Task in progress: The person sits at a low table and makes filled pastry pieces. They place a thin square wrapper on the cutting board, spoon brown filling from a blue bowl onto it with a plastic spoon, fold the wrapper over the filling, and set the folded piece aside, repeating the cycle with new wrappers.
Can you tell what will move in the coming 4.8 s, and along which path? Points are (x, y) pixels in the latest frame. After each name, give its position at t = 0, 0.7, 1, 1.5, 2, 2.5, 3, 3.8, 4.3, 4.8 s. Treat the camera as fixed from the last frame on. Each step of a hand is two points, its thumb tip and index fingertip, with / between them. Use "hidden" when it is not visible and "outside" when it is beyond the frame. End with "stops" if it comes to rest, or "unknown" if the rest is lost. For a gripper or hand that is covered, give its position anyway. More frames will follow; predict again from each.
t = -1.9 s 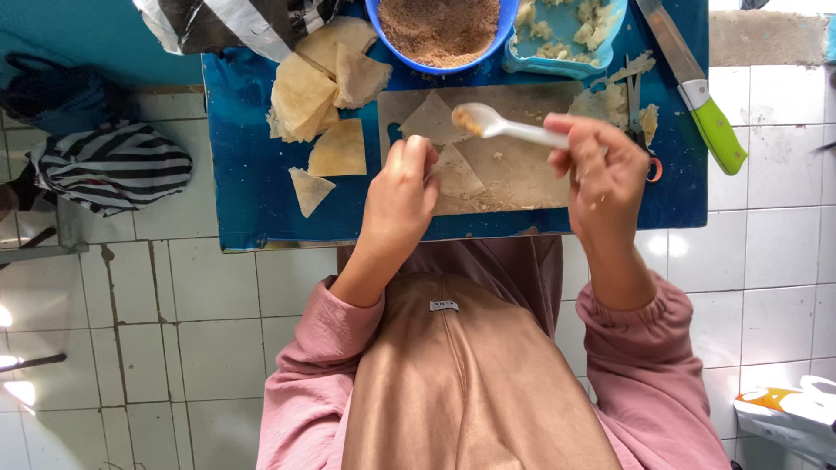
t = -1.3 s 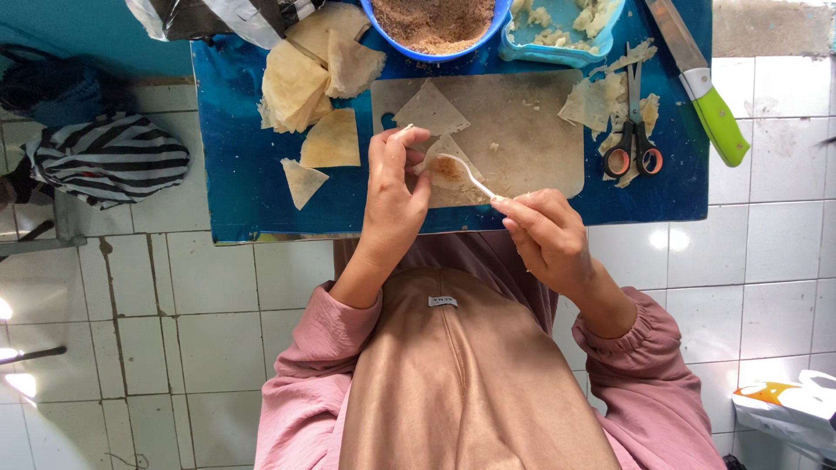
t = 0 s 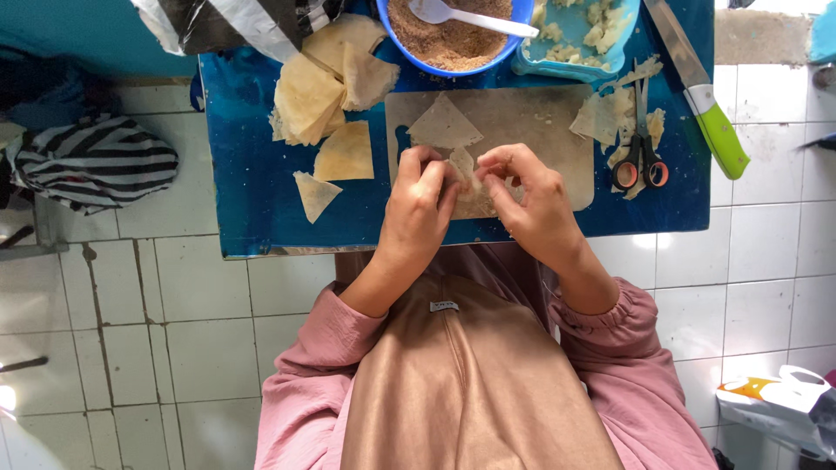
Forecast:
thin triangular pastry wrapper: (444, 125) (444, 125) (444, 125) (444, 125) (444, 125) (444, 125) (444, 125) (449, 126) (466, 130) (461, 147)
left hand: (456, 184)/(449, 174) (447, 207)/(450, 182) (454, 187)/(449, 180) (445, 194)/(446, 180) (451, 166)/(441, 159) (440, 192)/(451, 173) (435, 179)/(447, 153) (429, 133)/(418, 119) (453, 119)/(454, 92) (444, 150)/(438, 139)
right hand: (487, 185)/(487, 167) (474, 207)/(469, 189) (469, 185)/(473, 179) (466, 191)/(468, 182) (464, 182)/(464, 172) (461, 185)/(462, 174) (467, 178)/(463, 166) (457, 182)/(464, 172) (479, 162)/(486, 153) unknown

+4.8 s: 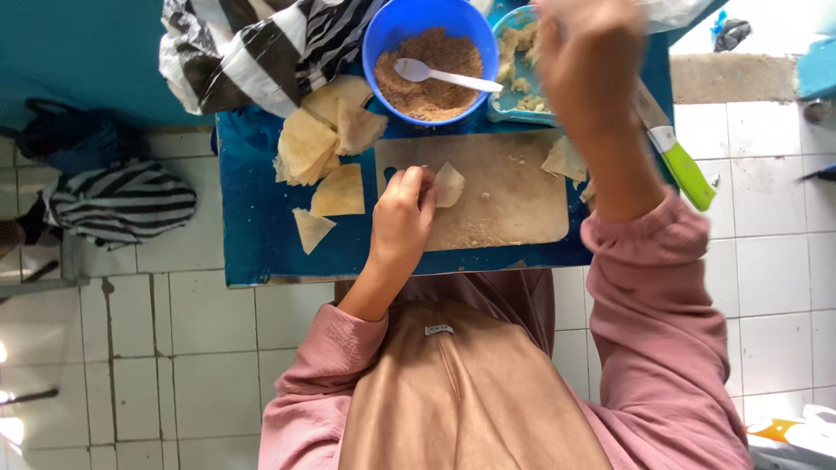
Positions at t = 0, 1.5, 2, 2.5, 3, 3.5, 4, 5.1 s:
white plastic spoon: (444, 76) (469, 89) (490, 211) (477, 221) (437, 61) (439, 81) stops
thin triangular pastry wrapper: (447, 185) (453, 201) (447, 201) (451, 198) (456, 200) (454, 203) (453, 203) (447, 198)
left hand: (435, 188)/(429, 178) (435, 201)/(428, 186) (431, 207)/(424, 185) (435, 205)/(429, 179) (444, 204)/(437, 185) (446, 215)/(443, 205) (446, 215)/(443, 206) (447, 227)/(439, 215)

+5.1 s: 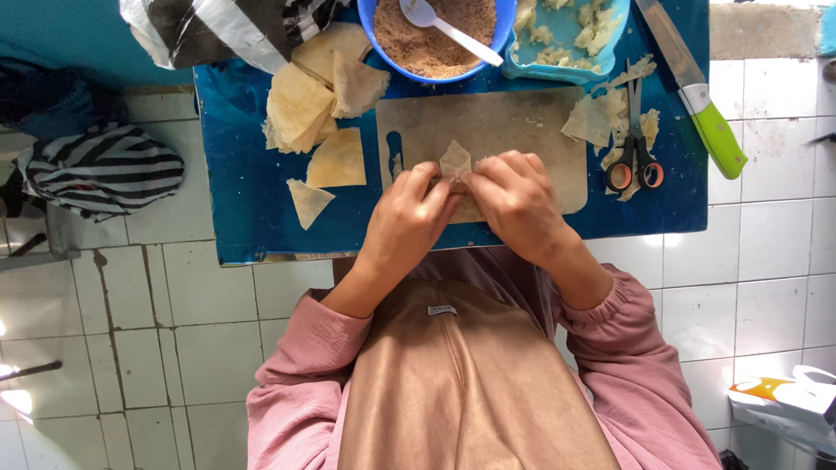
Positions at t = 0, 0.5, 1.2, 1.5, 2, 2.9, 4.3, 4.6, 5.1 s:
thin triangular pastry wrapper: (456, 164) (455, 159) (456, 157) (456, 161) (454, 166) (458, 135) hidden hidden hidden
small stack of pastry wrappers: hidden hidden hidden hidden hidden hidden (323, 93) (389, 157) (419, 171)
left hand: (453, 196)/(446, 183) (449, 174)/(441, 165) (449, 162)/(436, 158) (446, 184)/(450, 159) (440, 193)/(444, 156) (333, 185)/(305, 159) (297, 144)/(309, 93) (334, 147)/(388, 95) (424, 159)/(424, 119)
right hand: (475, 190)/(469, 178) (462, 175)/(468, 169) (466, 172)/(467, 162) (462, 185)/(464, 173) (468, 176)/(466, 162) (472, 144)/(469, 133) (352, 110)/(359, 93) (411, 185)/(410, 160) (448, 174)/(449, 162)

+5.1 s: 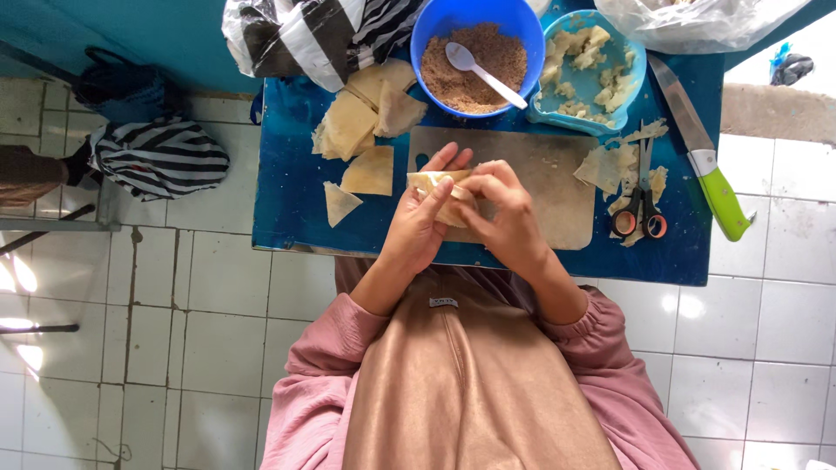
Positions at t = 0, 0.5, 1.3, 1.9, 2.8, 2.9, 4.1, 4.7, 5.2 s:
small stack of pastry wrappers: (440, 195) (435, 205) (381, 162) (418, 188) (424, 208) (421, 199) (424, 197) (416, 208) (428, 193)
thin triangular pastry wrapper: hidden hidden hidden hidden (455, 198) (461, 192) hidden (465, 162) (465, 162)
thin triangular pastry wrapper: hidden hidden hidden hidden hidden hidden (441, 198) (449, 207) (466, 180)
left hand: (446, 184)/(452, 149) (437, 187)/(451, 172) (412, 152)/(410, 131) (408, 181)/(435, 136) (446, 198)/(442, 179) (449, 195)/(445, 180) (426, 188)/(443, 149) (434, 199)/(439, 188) (452, 193)/(448, 183)
right hand: (466, 201)/(469, 190) (479, 207)/(472, 194) (476, 160)/(484, 145) (434, 211)/(440, 191) (477, 202)/(476, 192) (481, 191)/(484, 189) (451, 200)/(451, 197) (471, 213)/(469, 194) (489, 185)/(490, 161)

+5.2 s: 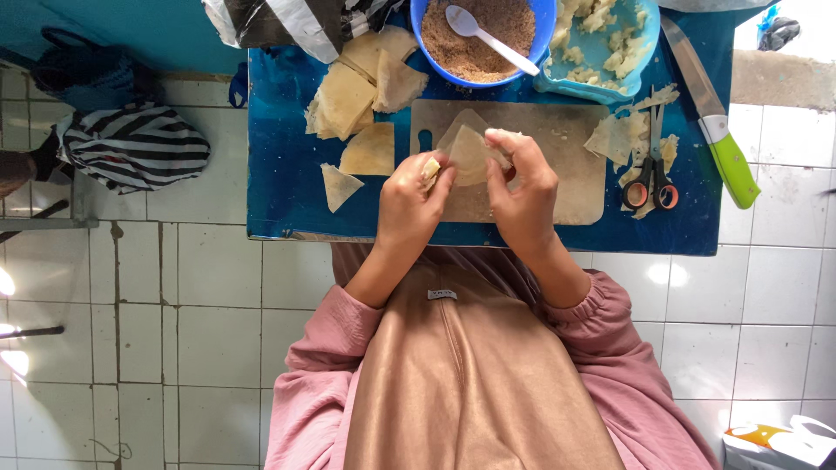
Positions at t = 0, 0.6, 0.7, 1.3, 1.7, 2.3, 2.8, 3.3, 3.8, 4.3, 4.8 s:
small stack of pastry wrappers: (428, 172) (435, 164) (418, 164) (419, 138) (447, 95) (415, 93) (434, 163) (434, 165) (427, 193) (432, 205) (443, 194)
thin triangular pastry wrapper: hidden hidden hidden hidden hidden hidden (440, 191) (465, 200) (490, 161) (468, 204) (466, 184)
left hand: (453, 171)/(448, 161) (453, 166)/(439, 151) (444, 158)/(436, 147) (437, 137)/(437, 128) (461, 108)/(449, 102) (435, 93)/(438, 88) (409, 155)/(447, 109) (426, 176)/(442, 110) (407, 163)/(432, 147) (451, 197)/(452, 186) (457, 190)/(442, 186)
right hand: (492, 162)/(493, 136) (482, 165)/(482, 158) (481, 166)/(483, 163) (462, 180)/(468, 176) (463, 178)/(467, 174) (472, 182)/(471, 166) (445, 190)/(445, 176) (447, 197)/(452, 180) (503, 162)/(501, 161) (489, 198)/(484, 190) (478, 178)/(486, 176)

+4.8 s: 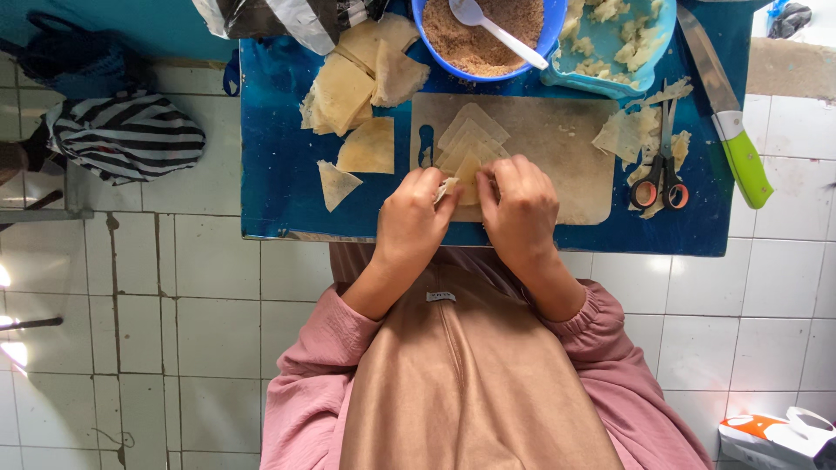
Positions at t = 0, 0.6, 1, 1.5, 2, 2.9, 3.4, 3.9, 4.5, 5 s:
small stack of pastry wrappers: (444, 189) (431, 185) (430, 214) (434, 209) (420, 211) (460, 217) (463, 243) (432, 251) (428, 231) (451, 166)
thin triangular pastry wrapper: hidden hidden (480, 177) (465, 204) (470, 203) (579, 148) (623, 131) stops
thin triangular pastry wrapper: hidden hidden hidden hidden hidden hidden hidden (507, 228) (459, 240) (474, 187)
left hand: (458, 186)/(444, 182) (396, 171)/(445, 140) (421, 185)/(441, 171) (448, 200)/(454, 185) (444, 206)/(445, 195) (452, 187)/(482, 174) (410, 222)/(469, 183) (425, 230)/(445, 211) (446, 229)/(448, 216) (471, 171)/(466, 152)
right hand: (481, 174)/(488, 172) (440, 217)/(446, 203) (476, 196)/(480, 190) (487, 202)/(482, 192) (493, 196)/(492, 188) (609, 132)/(614, 126) (464, 249)/(473, 237) (510, 231)/(509, 227) (472, 229)/(471, 223) (483, 171)/(483, 166)

